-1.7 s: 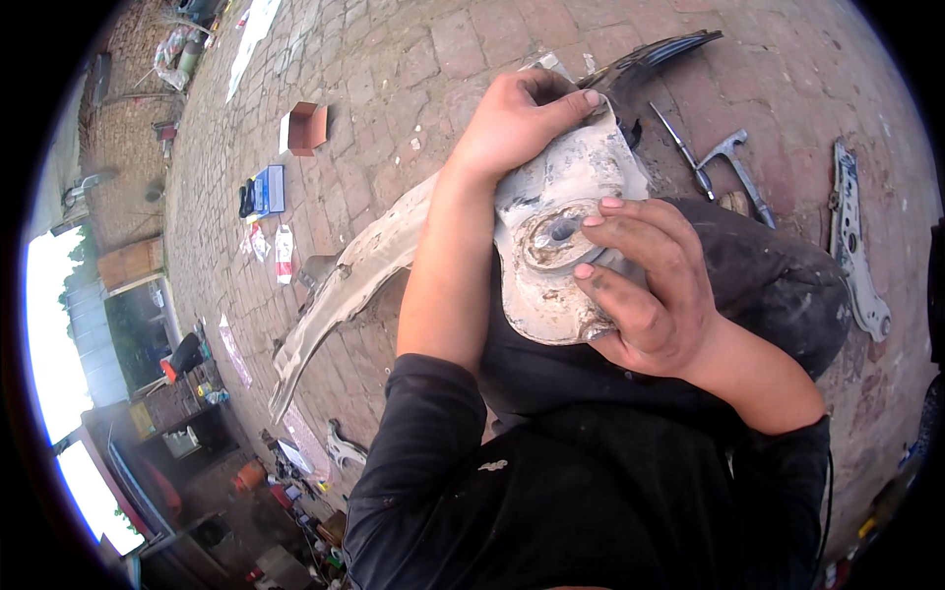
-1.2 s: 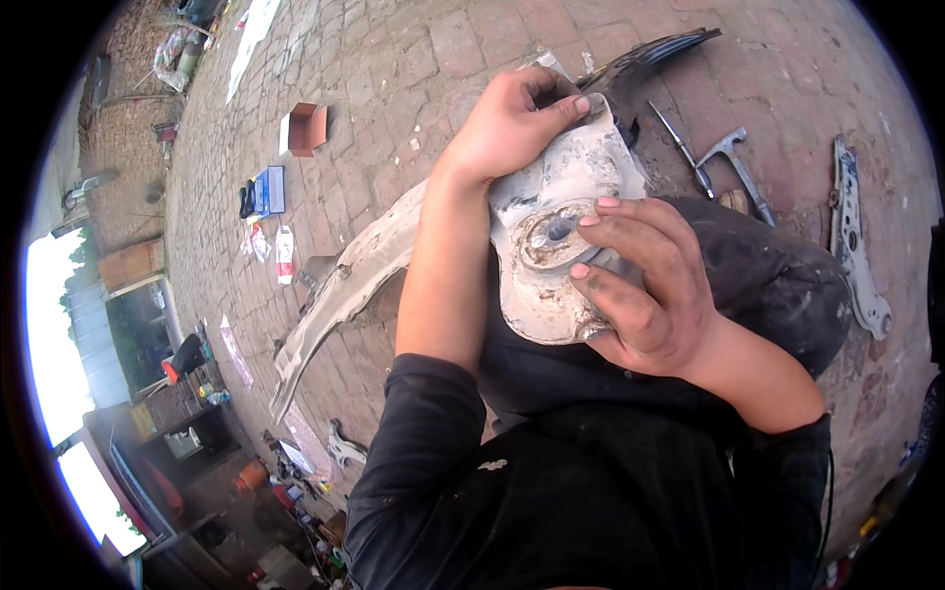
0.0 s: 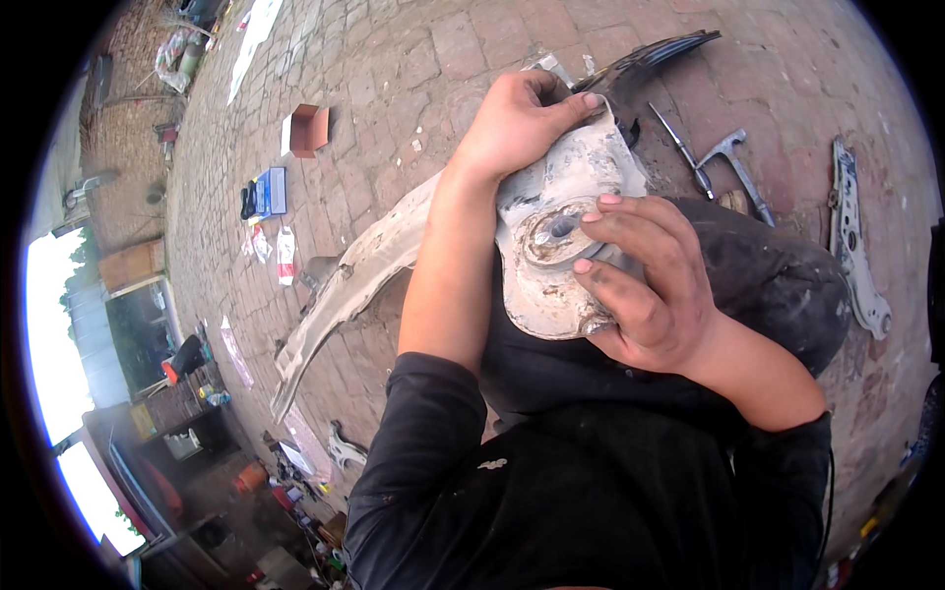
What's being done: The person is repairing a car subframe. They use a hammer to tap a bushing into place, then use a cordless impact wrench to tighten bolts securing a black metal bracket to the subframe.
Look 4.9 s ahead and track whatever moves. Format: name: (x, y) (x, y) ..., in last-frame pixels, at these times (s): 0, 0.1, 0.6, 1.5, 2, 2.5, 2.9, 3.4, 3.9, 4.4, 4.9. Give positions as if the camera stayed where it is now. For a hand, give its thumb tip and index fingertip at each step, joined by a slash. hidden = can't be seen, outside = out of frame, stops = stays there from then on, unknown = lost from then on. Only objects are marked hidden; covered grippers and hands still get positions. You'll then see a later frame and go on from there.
silver car subframe with black control arms: (520, 196) (516, 196) (519, 197) (518, 200) (512, 198) (512, 200) (452, 201) (392, 242) (377, 230) (374, 196) (363, 127)
left hand: (594, 104)/(573, 112) (593, 106)/(578, 111) (595, 107)/(579, 110) (597, 109)/(578, 112) (598, 114)/(577, 110) (585, 115)/(576, 113) (417, 80)/(427, 72) (383, 310)/(336, 322) (423, 259)/(384, 255) (355, 196)/(342, 215) (315, 124)/(306, 132)
right hand: (585, 281)/(585, 266) (584, 282)/(585, 268) (586, 281)/(587, 270) (590, 282)/(585, 268) (593, 282)/(587, 268) (590, 285)/(586, 269) (582, 289)/(653, 214) (661, 195)/(655, 122) (686, 118)/(698, 85) (585, 8)/outside (557, 3)/outside

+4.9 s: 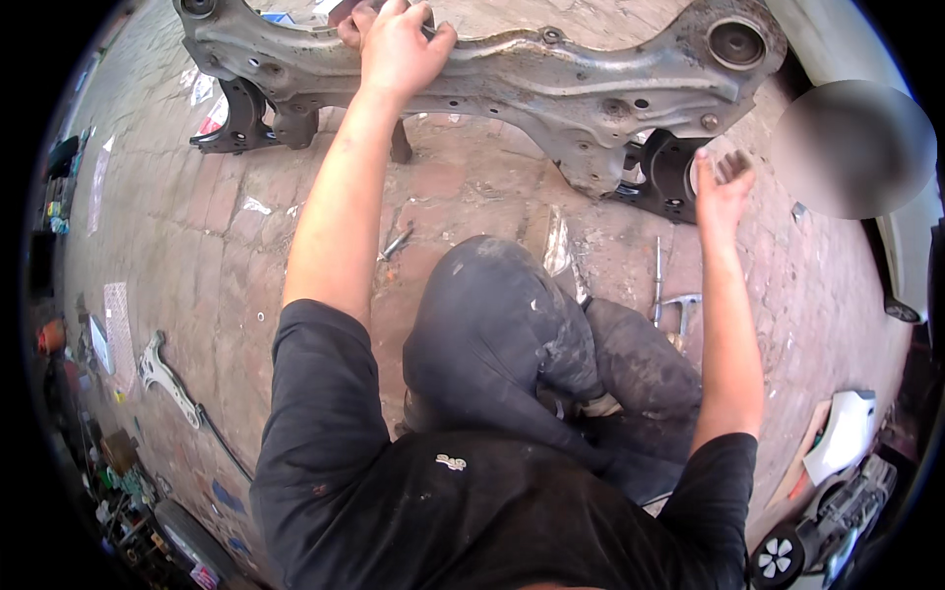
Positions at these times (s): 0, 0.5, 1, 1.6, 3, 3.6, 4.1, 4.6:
silver car subframe with black control arms: (480, 77) (477, 50) (484, 47) (484, 52) (489, 48) (507, 51) (467, 47) (478, 149)
left hand: (445, 27)/(425, 24) (458, 2)/outside (465, 3)/(446, 1) (473, 9)/(457, 9) (404, 127)/(375, 108) (403, 113)/(391, 123) (390, 117)/(379, 129) (404, 216)/(389, 229)
right hand: (696, 151)/(732, 155) (656, 199)/(697, 171) (661, 187)/(684, 172) (659, 188)/(679, 173) (663, 203)/(682, 166) (669, 190)/(672, 169) (674, 207)/(674, 191) (750, 327)/(749, 303)

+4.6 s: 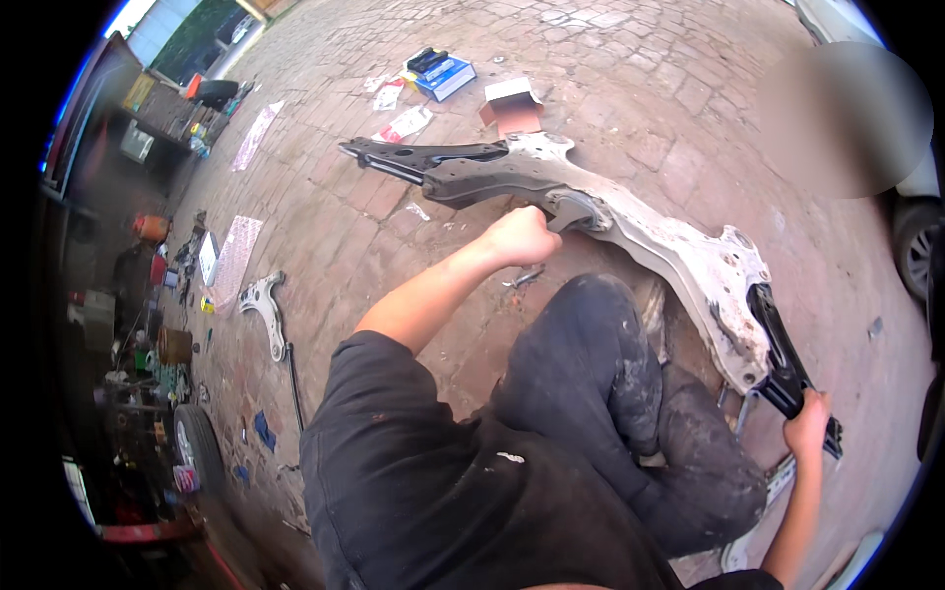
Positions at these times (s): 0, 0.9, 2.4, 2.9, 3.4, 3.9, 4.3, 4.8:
silver car subframe with black control arms: (613, 209) (728, 196) (696, 174) (686, 165) (691, 164) (684, 165) (701, 176) (709, 182)
metal claw hammer: (744, 413) (744, 413) (766, 412) (902, 406) (914, 414) (913, 398) (910, 397) (908, 423)
left hand: (551, 239)/(536, 247) outside/(595, 6) outside outside outside outside outside/(613, 5) outside/(613, 4)
right hand: (800, 419)/(804, 396) (898, 305)/(906, 276) (759, 419)/(761, 412) (903, 400)/(900, 399) (913, 398)/(912, 397) (910, 382)/(909, 385) (909, 384)/(907, 387) (917, 403)/(914, 409)

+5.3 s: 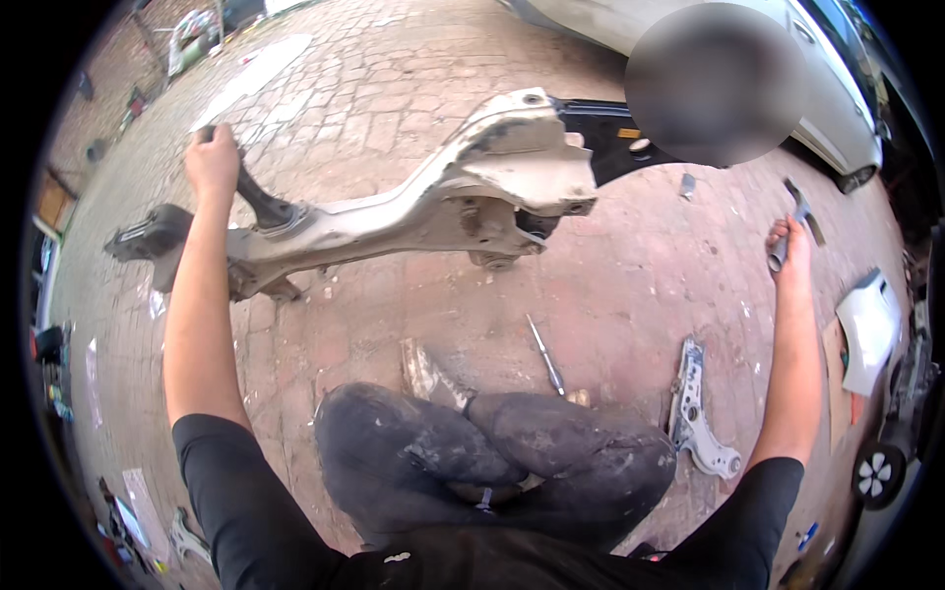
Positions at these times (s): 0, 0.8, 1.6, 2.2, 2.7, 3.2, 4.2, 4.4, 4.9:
metal claw hammer: (793, 224) (788, 246) (780, 233) (709, 220) (708, 277) (786, 248) (762, 214) (731, 230) (637, 360)
right hand: (779, 211)/(780, 216) (781, 235)/(781, 242) (762, 210)/(764, 217) (703, 222)/(717, 191) (696, 290)/(702, 281) (762, 248)/(765, 246) (746, 224)/(743, 223) (725, 257)/(729, 236) (646, 385)/(651, 368)

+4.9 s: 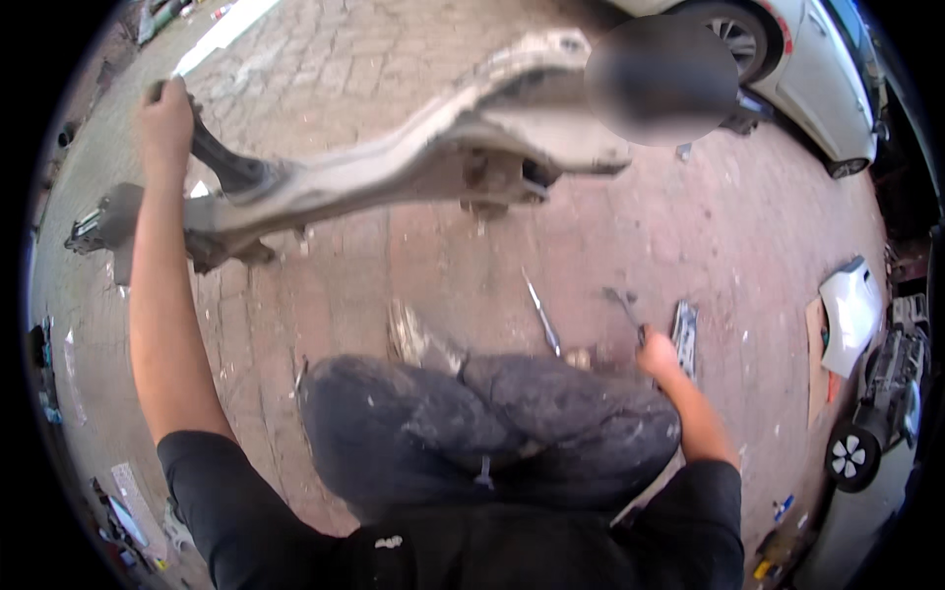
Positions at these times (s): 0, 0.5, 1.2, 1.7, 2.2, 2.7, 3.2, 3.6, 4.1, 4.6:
silver car subframe with black control arms: (384, 165) (377, 169) (387, 164) (375, 168) (366, 170) (363, 172) (334, 181) (342, 181) (336, 252) (369, 277)
long screwdriver: (543, 316) (543, 316) (662, 220) outside outside outside outside outside (722, 115) (645, 228)
left hand: (175, 79)/(182, 88) (177, 77)/(170, 79) (181, 72)/(188, 80) (197, 65)/(200, 75) (197, 65)/(203, 76) (189, 69)/(192, 75) (210, 99)/(211, 111) (222, 107)/(236, 132) (209, 126)/(226, 144) (217, 148)/(223, 157)
right hand: (640, 347)/(646, 329) (547, 324)/(569, 320) (686, 261)/(692, 235) outside outside outside (572, 23)/(602, 36) (600, 85)/(623, 42) (631, 229)/(694, 168) (556, 291)/(650, 239)

